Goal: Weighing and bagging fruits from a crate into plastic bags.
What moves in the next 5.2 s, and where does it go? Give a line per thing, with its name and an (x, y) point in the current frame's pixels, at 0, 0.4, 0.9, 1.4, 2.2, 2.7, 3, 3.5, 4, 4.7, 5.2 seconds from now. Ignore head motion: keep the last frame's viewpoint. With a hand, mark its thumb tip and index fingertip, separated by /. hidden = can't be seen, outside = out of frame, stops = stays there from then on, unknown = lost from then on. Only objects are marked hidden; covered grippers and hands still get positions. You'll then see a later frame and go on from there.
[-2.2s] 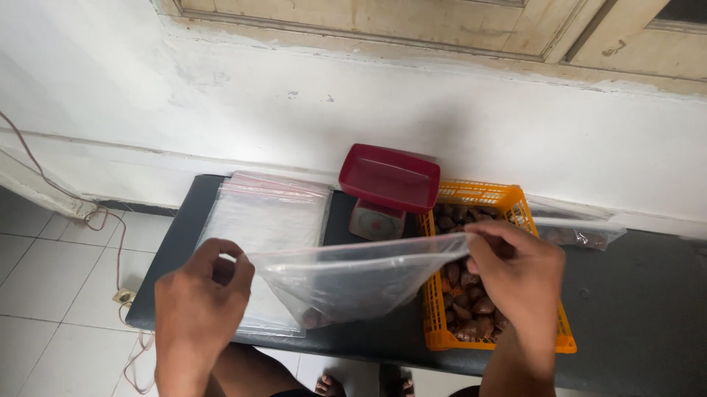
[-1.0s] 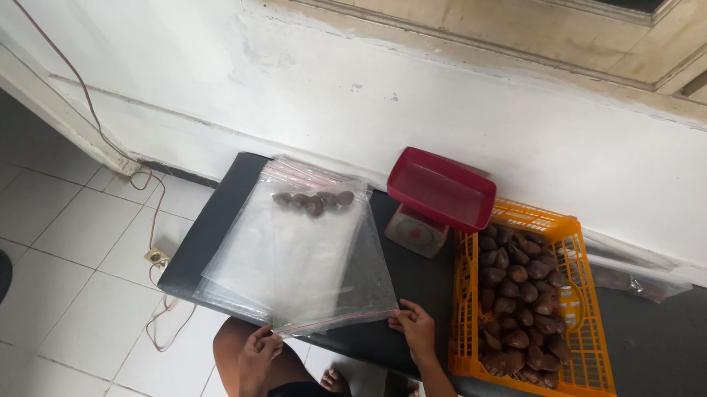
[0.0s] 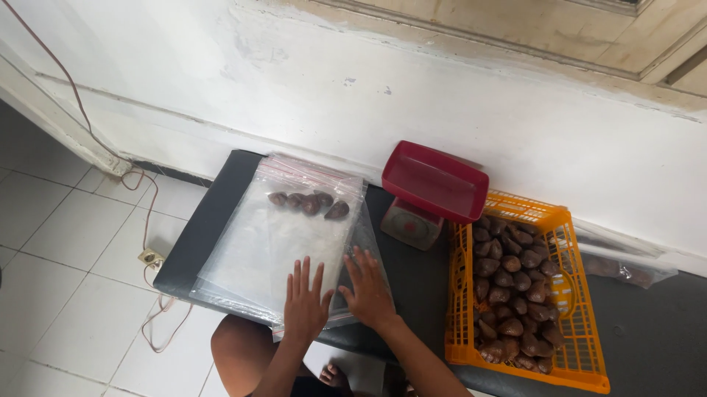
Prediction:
left hand: (333, 289)/(322, 263) (328, 237)/(316, 217) (309, 225)/(299, 215) (321, 234)/(311, 219) (316, 280)/(304, 255) (337, 315)/(336, 298) (342, 328)/(344, 317) (340, 321)/(343, 318) (342, 317)/(343, 314) (286, 315)/(289, 313) (304, 323)/(310, 312)
right hand: (340, 288)/(345, 257) (328, 243)/(333, 220) (330, 220)/(333, 213) (340, 218)/(344, 207) (336, 279)/(341, 250) (361, 315)/(362, 306) (364, 320)/(362, 311) (364, 316)/(362, 311) (364, 324)/(365, 314) (374, 297)/(373, 296) (371, 307)/(367, 298)

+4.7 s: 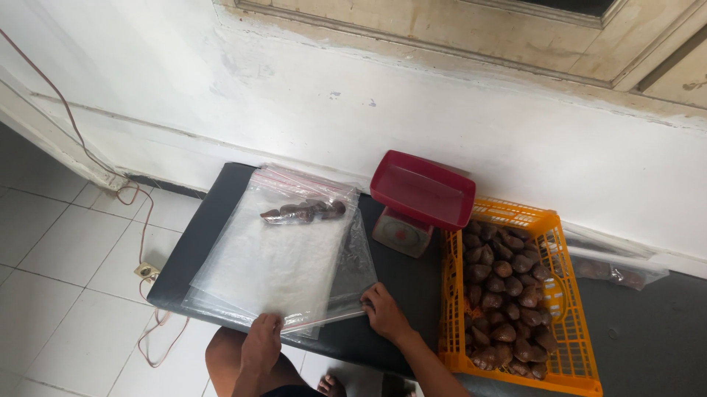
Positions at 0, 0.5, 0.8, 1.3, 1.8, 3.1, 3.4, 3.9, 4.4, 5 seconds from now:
clear zip bag with brown fruits: (314, 256) (315, 251) (314, 251) (313, 250) (312, 248) (310, 247) stops
left hand: (277, 325)/(281, 323) (295, 333)/(301, 322) (290, 327)/(296, 322) (280, 326)/(292, 314) (284, 314)/(289, 310) (282, 317)/(290, 308) (283, 306)/(287, 304) (281, 311)/(288, 300) (322, 313)/(322, 292) (293, 302)/(295, 297)
right hand: (363, 304)/(363, 304) (360, 315)/(356, 306) (365, 305)/(362, 308) (366, 298)/(361, 300) (369, 293)/(362, 295) (369, 290)/(359, 290) (361, 284)/(363, 282) (361, 292)/(355, 284) (348, 302)/(341, 286) (364, 279)/(360, 281)

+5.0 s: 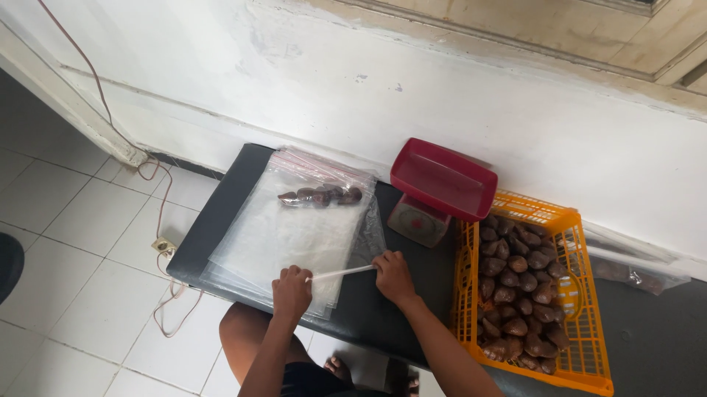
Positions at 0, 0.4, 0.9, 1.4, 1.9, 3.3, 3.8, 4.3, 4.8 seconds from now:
left hand: (308, 282)/(310, 278) (291, 276)/(292, 274) (288, 275)/(292, 271) (298, 275)/(301, 266) (297, 264)/(300, 261) (302, 250)/(302, 247) (298, 252)/(301, 246) (291, 255)/(297, 249) (293, 261)/(297, 253)
right hand: (378, 264)/(374, 266) (377, 264)/(377, 265) (381, 260)/(375, 260) (378, 260)/(373, 259) (375, 251)/(372, 254) (373, 239)/(370, 241) (375, 236)/(370, 238) (377, 247)/(370, 246) (373, 251)/(368, 251)

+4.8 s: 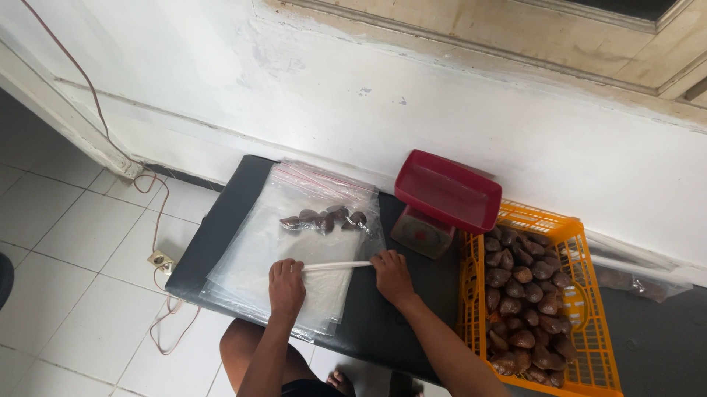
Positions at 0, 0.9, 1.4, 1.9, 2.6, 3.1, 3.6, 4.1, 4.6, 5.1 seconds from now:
clear zip bag with brown fruits: (328, 236) (330, 228) (328, 253) (329, 254) (329, 251) (329, 249) (329, 247) (329, 247) (328, 243) (324, 238)
left hand: (296, 275)/(300, 267) (279, 218)/(285, 216) (291, 292)/(295, 282) (309, 294)/(318, 282) (307, 282)/(307, 280) (301, 274)/(299, 270) (298, 272)/(300, 269) (304, 272)/(304, 263) (305, 258)/(303, 257) (302, 248)/(301, 250)
right hand: (377, 264)/(372, 263) (383, 213)/(378, 212) (380, 277)/(375, 278) (374, 281)/(366, 274) (373, 276)/(369, 275) (376, 263)/(372, 265) (375, 261)/(373, 263) (375, 258)/(374, 262) (363, 250)/(360, 249) (345, 246)/(341, 240)

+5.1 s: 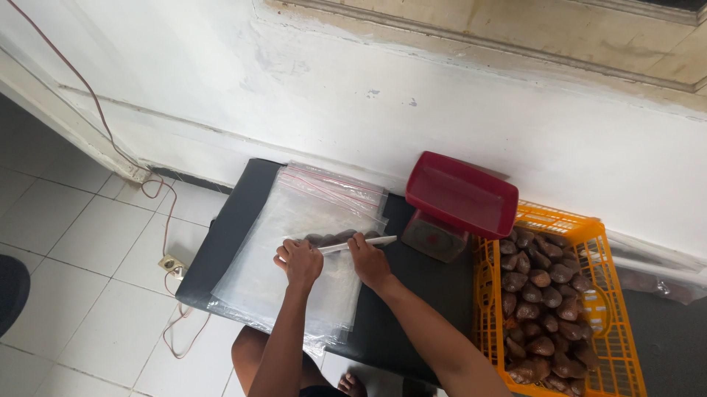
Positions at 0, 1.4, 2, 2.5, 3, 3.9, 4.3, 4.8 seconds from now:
clear zip bag with brown fruits: (334, 241) (335, 240) (486, 291) outside outside (695, 295) (684, 310) (684, 310)
left hand: (312, 251)/(310, 253) (313, 255)/(314, 245) (440, 300)/(446, 295) (645, 296)/(670, 307) (658, 307)/(657, 308) (654, 314)/(655, 289) (589, 332)/(600, 323) (364, 343)/(348, 315)
right hand: (355, 249)/(351, 243) (353, 236)/(353, 232) (501, 290)/(501, 285) outside outside (675, 313)/(694, 305) (592, 320)/(601, 304) (535, 330)/(541, 317)

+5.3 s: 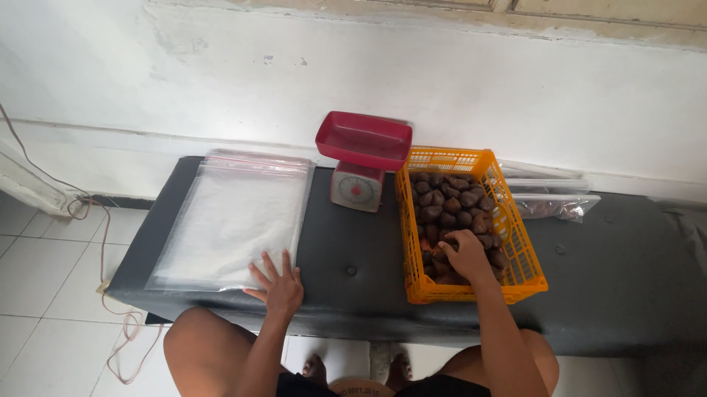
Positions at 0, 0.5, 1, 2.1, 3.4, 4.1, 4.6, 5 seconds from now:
brown salak fruit: hidden hidden (455, 204) (462, 201) (381, 132) (381, 143) (381, 150) (381, 150)
left hand: (295, 268)/(283, 253) (301, 268)/(286, 248) (358, 229)/(349, 218) (417, 219)/(424, 208) (390, 140)/(377, 131) (390, 148)/(370, 141) (370, 221)/(372, 209) (352, 226)/(355, 217)
right hand: (440, 241)/(446, 238) (439, 247)/(444, 242) (451, 209)/(452, 200) (477, 191)/(453, 193) (475, 194)/(450, 202) (474, 193)/(452, 201) (443, 219)/(442, 214) (437, 237)/(435, 229)

